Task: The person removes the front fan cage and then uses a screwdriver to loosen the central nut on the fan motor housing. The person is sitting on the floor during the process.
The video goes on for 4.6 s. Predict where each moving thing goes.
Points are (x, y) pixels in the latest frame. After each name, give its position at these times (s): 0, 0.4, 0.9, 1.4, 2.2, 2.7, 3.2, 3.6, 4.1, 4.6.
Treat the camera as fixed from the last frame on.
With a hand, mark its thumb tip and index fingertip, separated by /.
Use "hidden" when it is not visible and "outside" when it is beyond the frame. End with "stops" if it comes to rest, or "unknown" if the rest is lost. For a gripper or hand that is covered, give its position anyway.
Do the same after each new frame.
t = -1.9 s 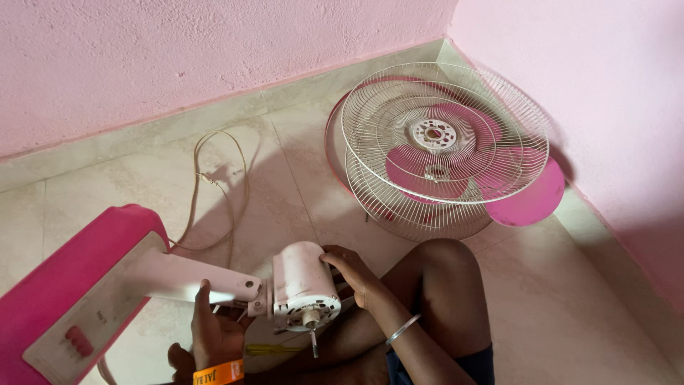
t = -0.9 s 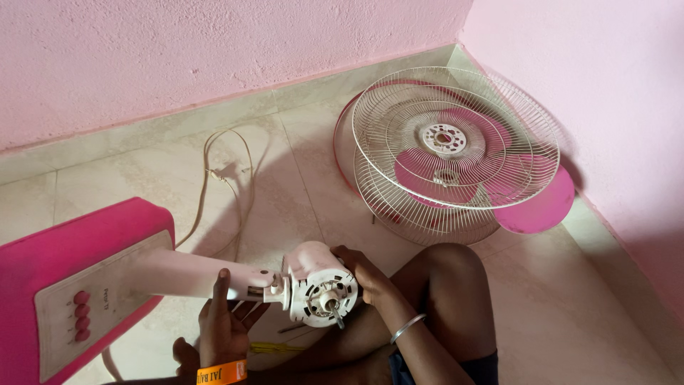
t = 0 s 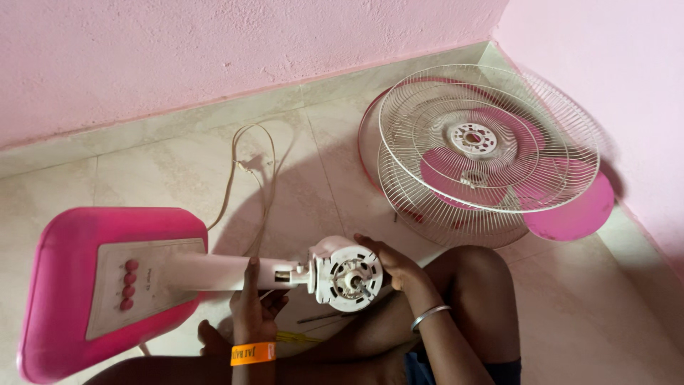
pink and white table fan body: (205, 273) (197, 272) (197, 272) (196, 272) (196, 270) (194, 268) (191, 271) (189, 270) (191, 268) (195, 269)
left hand: (252, 262)/(262, 269) (249, 257)/(256, 264) (248, 255)/(259, 262) (264, 255)/(269, 254) (268, 252)/(267, 249) (271, 266)/(273, 264) (320, 281)/(304, 276) (356, 291)/(320, 234) (348, 292)/(321, 234) (340, 294)/(323, 236)
right hand: (358, 235)/(350, 257) (359, 228)/(363, 235) (364, 229)/(343, 233) (350, 228)/(339, 228) (346, 220)/(339, 225) (345, 219)/(338, 223) (345, 220)/(337, 224) (344, 219)/(336, 223) (369, 283)/(363, 290) (341, 327)/(341, 324)

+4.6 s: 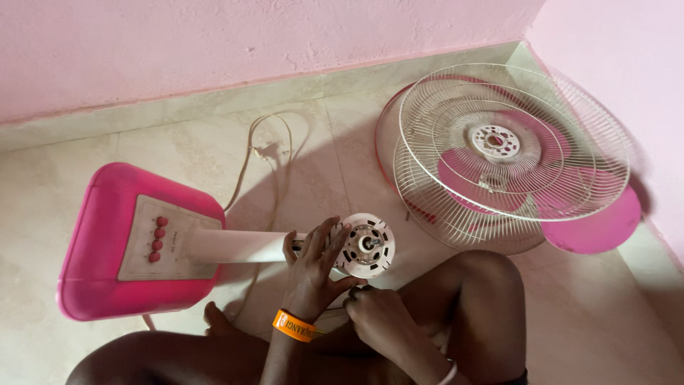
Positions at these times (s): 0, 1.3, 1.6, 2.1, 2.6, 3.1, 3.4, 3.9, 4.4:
grey-handled screwdriver: (342, 307) (374, 307) (404, 286) (424, 281) (405, 261) (405, 254) (406, 252) (403, 252) (398, 254)
right hand: (356, 317)/(355, 314) (373, 318)/(370, 309) (403, 292)/(396, 265) (421, 293)/(416, 272) (411, 268)/(425, 245) (410, 258)/(423, 233) (408, 256)/(423, 229) (403, 256)/(418, 229) (395, 257)/(411, 233)

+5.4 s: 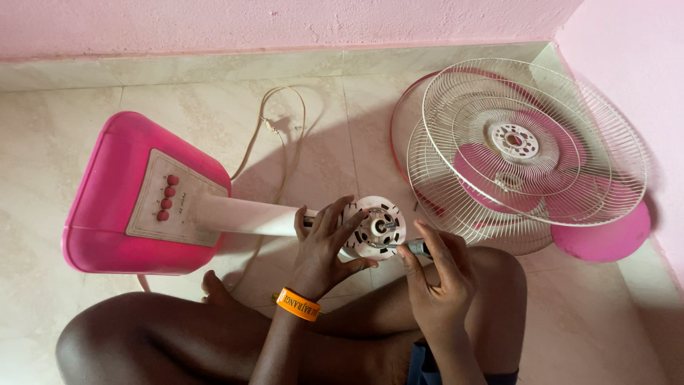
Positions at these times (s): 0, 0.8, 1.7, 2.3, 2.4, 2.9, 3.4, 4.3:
right hand: (399, 249)/(419, 223) (406, 248)/(421, 219) (409, 248)/(423, 224) (414, 245)/(426, 222) (415, 246)/(427, 223) (416, 244)/(425, 222) (414, 248)/(425, 225) (421, 243)/(435, 221)

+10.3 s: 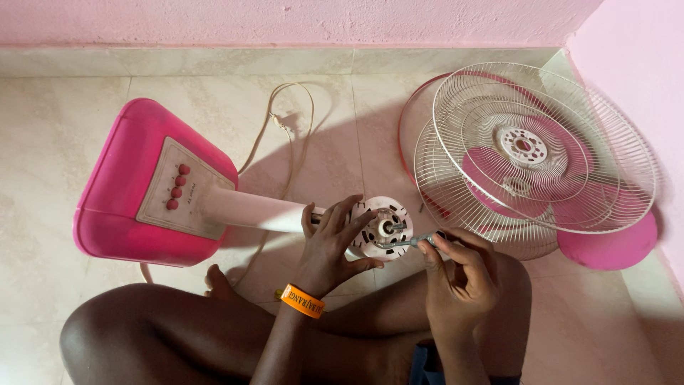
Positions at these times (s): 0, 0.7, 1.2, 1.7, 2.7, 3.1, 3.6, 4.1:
right hand: (422, 246)/(436, 239) (427, 242)/(433, 230) (425, 241)/(433, 219) (415, 240)/(431, 220) (422, 238)/(432, 221) (420, 238)/(432, 227) (418, 241)/(436, 232) (418, 242)/(434, 224)

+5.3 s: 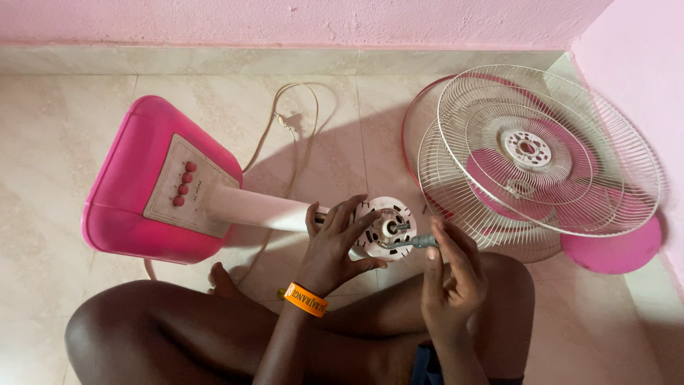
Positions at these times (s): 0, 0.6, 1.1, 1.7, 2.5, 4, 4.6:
left hand: (386, 268)/(378, 212) (387, 267)/(378, 211) (386, 268)/(378, 212) (386, 270)/(367, 199) stops
right hand: (429, 246)/(435, 228) (425, 246)/(438, 231) (432, 245)/(443, 226) (435, 245)/(449, 225) (429, 243)/(446, 224) (433, 242)/(444, 222) (429, 244)/(447, 230)

